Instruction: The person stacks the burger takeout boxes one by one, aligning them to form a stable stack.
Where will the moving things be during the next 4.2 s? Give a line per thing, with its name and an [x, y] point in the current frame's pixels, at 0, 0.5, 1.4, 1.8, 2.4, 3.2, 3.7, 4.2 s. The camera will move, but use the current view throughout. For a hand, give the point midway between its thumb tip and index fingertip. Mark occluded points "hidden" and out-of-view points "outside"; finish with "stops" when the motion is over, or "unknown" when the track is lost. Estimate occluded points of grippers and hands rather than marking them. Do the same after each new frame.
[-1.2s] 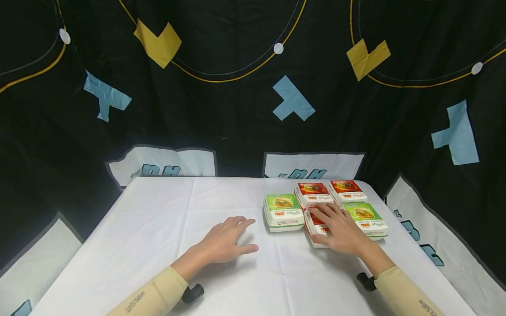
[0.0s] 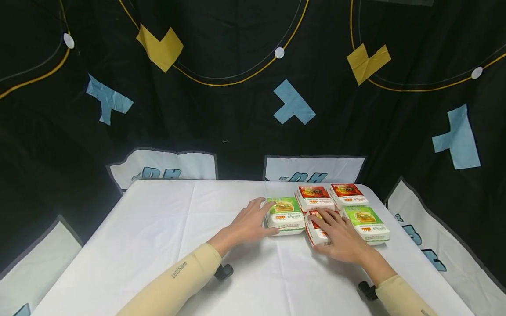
green and white burger box: [285, 215] [285, 215] [285, 216] [283, 216] [276, 217] [261, 218] [255, 218] [251, 218]
left hand: [271, 215] [274, 211] [277, 214] [276, 215] [267, 216] [253, 217] [246, 217] [242, 217]

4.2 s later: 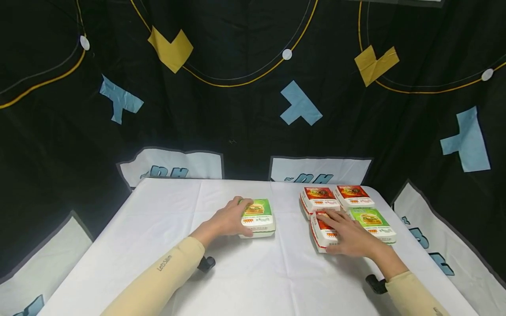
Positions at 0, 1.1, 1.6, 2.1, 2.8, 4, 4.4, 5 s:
red and white burger box: [330, 231] [331, 232] [331, 231] [330, 233] [325, 233] [303, 218] [295, 210] [285, 206]
right hand: [313, 231] [314, 231] [314, 231] [314, 232] [309, 231] [288, 218] [280, 209] [270, 205]

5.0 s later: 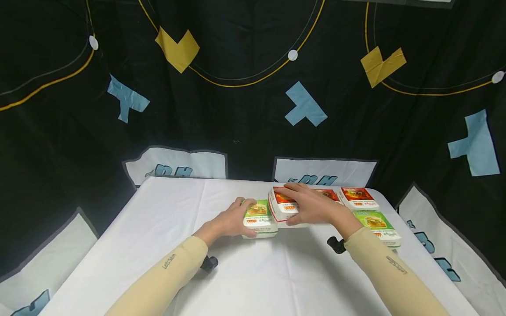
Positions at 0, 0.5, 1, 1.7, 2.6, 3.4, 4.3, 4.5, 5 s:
red and white burger box: [289, 207] [283, 204] [278, 203] [276, 204] [274, 204] [273, 203] [269, 203] stops
right hand: [273, 206] [268, 203] [263, 203] [263, 203] [263, 203] [262, 203] [258, 202] stops

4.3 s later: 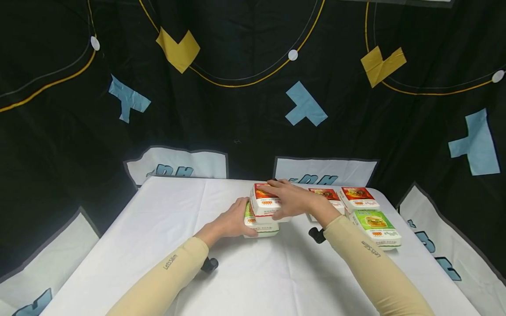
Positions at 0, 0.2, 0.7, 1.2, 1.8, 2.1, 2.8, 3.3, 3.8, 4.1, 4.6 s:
red and white burger box: [270, 203] [269, 202] [266, 202] [265, 203] [262, 203] stops
left hand: [249, 215] [249, 215] [250, 215] [253, 212] [251, 212] [249, 209] [248, 210] [248, 210] [247, 210] [247, 209] [244, 202]
right hand: [258, 202] [258, 202] [255, 202] [254, 202] [251, 202] stops

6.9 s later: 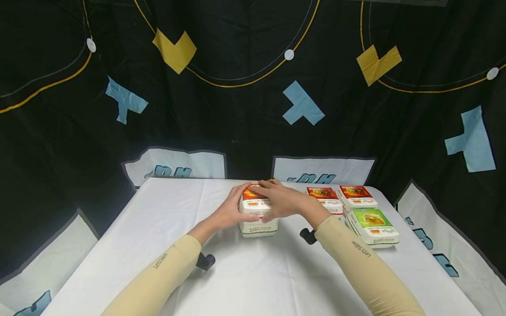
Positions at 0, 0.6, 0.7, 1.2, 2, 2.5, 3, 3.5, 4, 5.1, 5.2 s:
right hand: [250, 204] [267, 203] [271, 202] [296, 205] [331, 215] [343, 220] [348, 224] [350, 228] stops

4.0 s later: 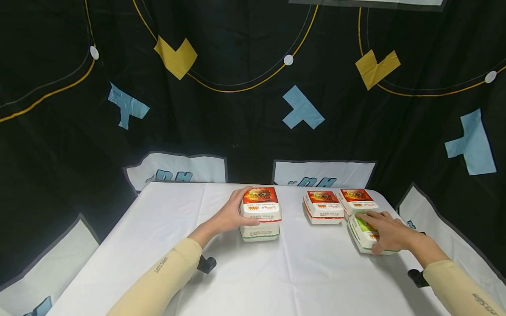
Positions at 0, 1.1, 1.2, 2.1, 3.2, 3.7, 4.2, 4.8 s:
green and white burger box: [373, 234] [373, 237] [373, 237] [372, 237] [363, 225] [354, 216] [343, 206] [323, 197]
right hand: [355, 234] [353, 233] [354, 234] [353, 235] [346, 223] [340, 214] [329, 205] [311, 195]

